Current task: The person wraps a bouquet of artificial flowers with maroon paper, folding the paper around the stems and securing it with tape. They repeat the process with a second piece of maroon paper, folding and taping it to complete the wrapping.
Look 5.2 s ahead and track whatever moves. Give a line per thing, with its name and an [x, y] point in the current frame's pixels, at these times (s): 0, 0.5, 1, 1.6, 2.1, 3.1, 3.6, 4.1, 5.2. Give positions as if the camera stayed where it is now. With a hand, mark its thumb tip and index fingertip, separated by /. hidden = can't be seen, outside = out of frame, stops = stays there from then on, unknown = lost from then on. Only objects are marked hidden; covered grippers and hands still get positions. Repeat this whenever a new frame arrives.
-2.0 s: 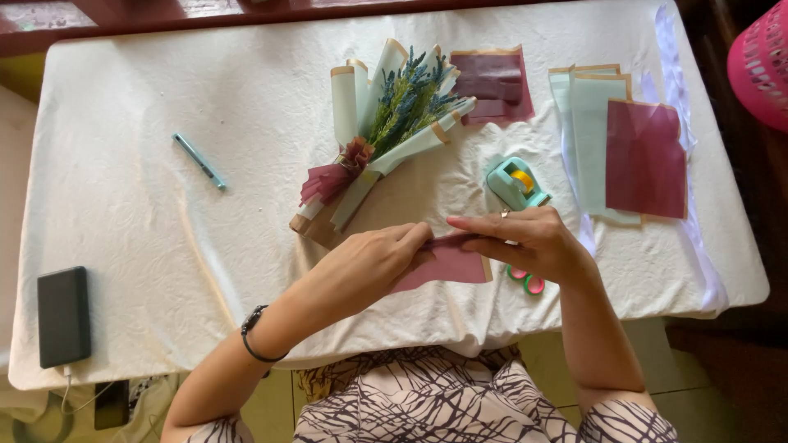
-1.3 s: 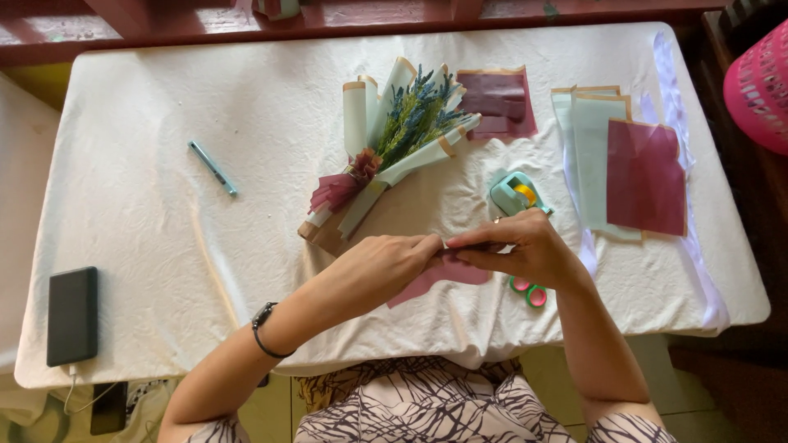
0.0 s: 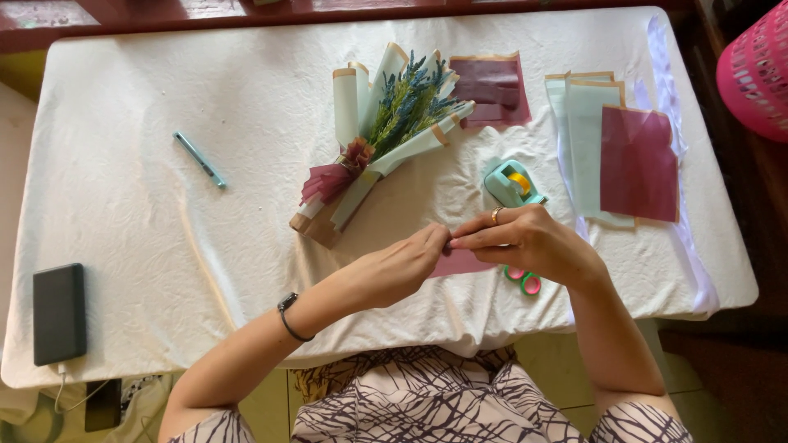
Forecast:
pleated maroon wrapping paper: [453, 258] [461, 257] [466, 252] [464, 248] [468, 245] [467, 238] [463, 236] [459, 234] [445, 230]
left hand: [421, 259]/[436, 261] [445, 262]/[440, 260] [457, 262]/[446, 254] [454, 256]/[456, 248] [464, 258]/[454, 260] [449, 246]/[461, 247] [454, 250]/[445, 248] [457, 250]/[452, 268] [448, 243]/[450, 259]
right hand: [472, 251]/[459, 250] [474, 246]/[460, 242] [468, 246]/[465, 234] [479, 257]/[476, 236] [483, 249]/[478, 235] [488, 232]/[480, 228] [482, 232]/[474, 224] [463, 258]/[446, 230] [444, 243]/[442, 241]

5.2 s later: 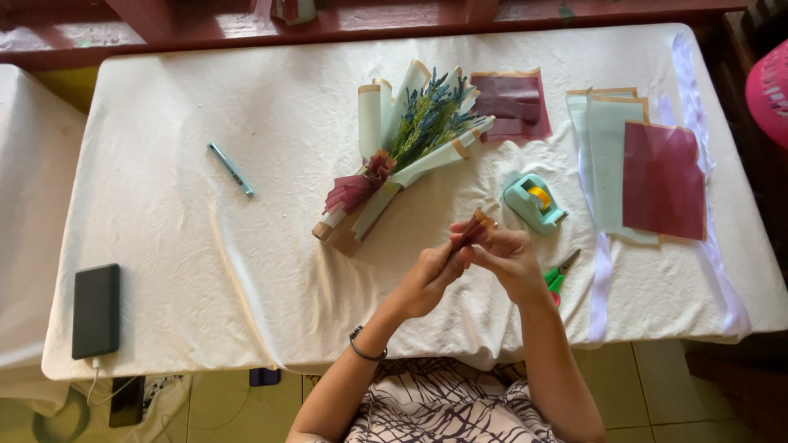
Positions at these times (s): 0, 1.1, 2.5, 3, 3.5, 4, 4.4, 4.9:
pleated maroon wrapping paper: [463, 239] [467, 235] [467, 201] [463, 213] [441, 223] [469, 234] [436, 224] [418, 244]
wrapped artificial flower bouquet: [396, 151] [396, 151] [396, 151] [396, 151] [396, 151] [396, 151] [393, 171] [385, 208]
left hand: [465, 252]/[467, 268] [473, 261]/[467, 262] [446, 215]/[453, 214] [445, 229]/[452, 228] [427, 238]/[431, 236] [291, 190]/[318, 193] [351, 205]/[377, 214] [384, 253]/[390, 252]
right hand: [461, 252]/[459, 250] [456, 247]/[474, 252] [441, 217]/[453, 205] [449, 222]/[472, 215] [425, 234]/[449, 237] [476, 227]/[482, 221] [441, 214]/[442, 207] [417, 232]/[419, 228]

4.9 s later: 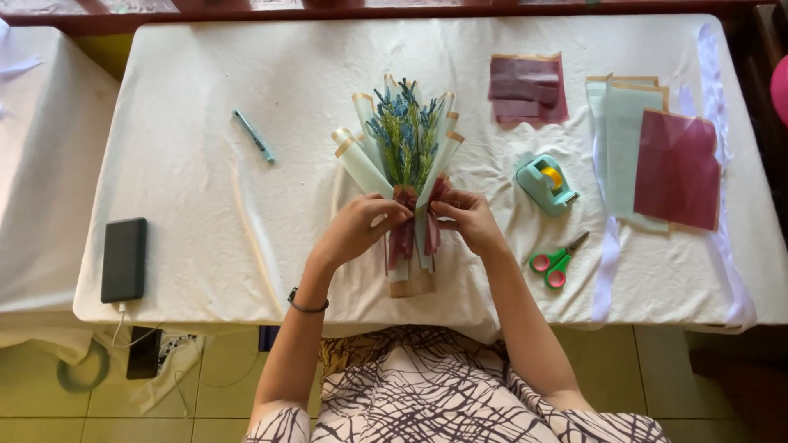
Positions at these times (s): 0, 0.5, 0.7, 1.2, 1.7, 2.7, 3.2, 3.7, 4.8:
pleated maroon wrapping paper: [432, 217] [420, 222] stops
left hand: [401, 217]/[407, 217] [408, 232]/[407, 220] [407, 230]/[406, 219] [408, 231]/[410, 220] [406, 231]/[414, 219] [403, 230]/[410, 221] [407, 223]/[413, 224] [406, 227]/[407, 227] [414, 238]/[416, 225]
right hand: [433, 205]/[434, 202] [418, 212]/[422, 206] [415, 215]/[420, 209] [416, 219]/[422, 208] [416, 220]/[425, 212] [418, 217]/[426, 210] [422, 221]/[423, 212] [426, 220]/[426, 216] [416, 226]/[421, 215]

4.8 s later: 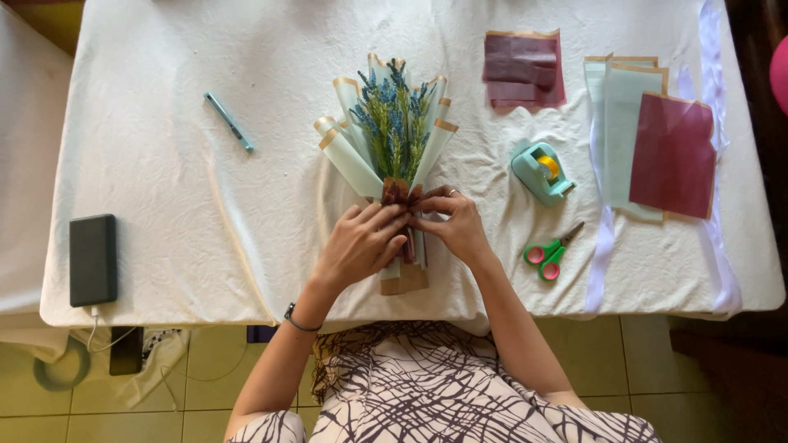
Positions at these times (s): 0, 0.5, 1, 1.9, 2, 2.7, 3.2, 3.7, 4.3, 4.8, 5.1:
left hand: [405, 236]/[407, 221] [406, 239]/[411, 213] [406, 244]/[409, 211] [406, 242]/[411, 211] [406, 243]/[411, 212] [401, 253]/[413, 212] stops
right hand: [407, 221]/[412, 209] [405, 219]/[412, 207] [407, 219]/[414, 208] [423, 217]/[417, 209] [422, 216]/[416, 209] [465, 209]/[457, 202] [430, 215]/[419, 213] [419, 210]/[414, 206] [457, 220]/[453, 200] [560, 175]/[563, 179] [560, 175]/[562, 179]

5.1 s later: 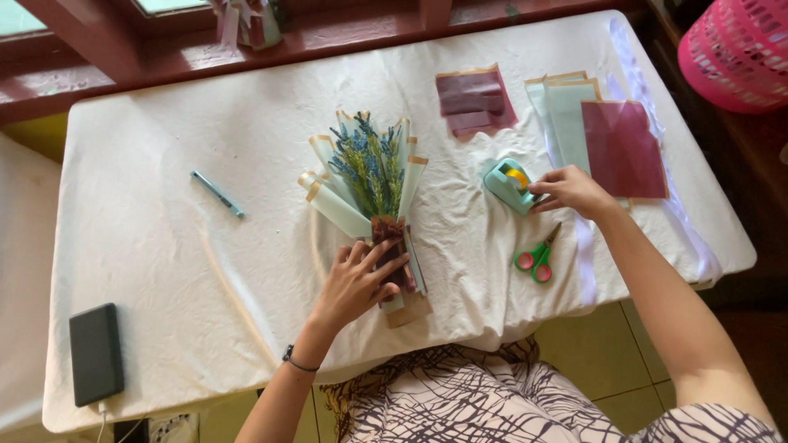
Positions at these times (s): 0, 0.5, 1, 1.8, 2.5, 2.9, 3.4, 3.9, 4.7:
mint green tape dispenser: [512, 185] [519, 182] [515, 172] [523, 172] [522, 174] stops
right hand: [527, 189]/[530, 193] [535, 192]/[537, 196] [531, 179]/[533, 186] [524, 201]/[527, 205] [526, 198]/[528, 208] [526, 201]/[530, 211] [523, 204]/[526, 212] [417, 253]/[424, 253] [402, 248]/[405, 250]

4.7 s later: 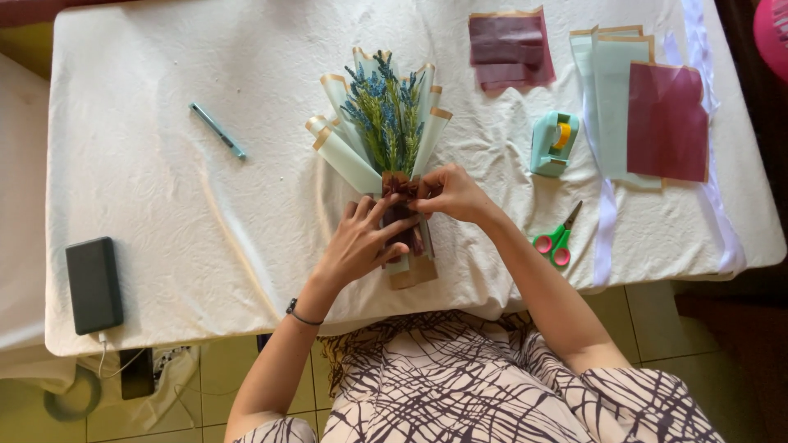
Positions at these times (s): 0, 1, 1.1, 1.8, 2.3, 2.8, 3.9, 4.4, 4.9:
left hand: [412, 251]/[417, 218] [414, 249]/[413, 222] [414, 249]/[413, 220] [412, 250]/[417, 217] [416, 272]/[415, 215] [413, 279]/[416, 214] [409, 281]/[417, 215] [415, 279]/[414, 219] [415, 275]/[416, 218]
right hand: [415, 206]/[417, 208] [414, 204]/[421, 204] [412, 205]/[419, 205] [406, 204]/[415, 205] [417, 204]/[419, 201] [418, 207]/[417, 197] [418, 202]/[430, 196] [406, 205]/[422, 184] [403, 199]/[436, 168]

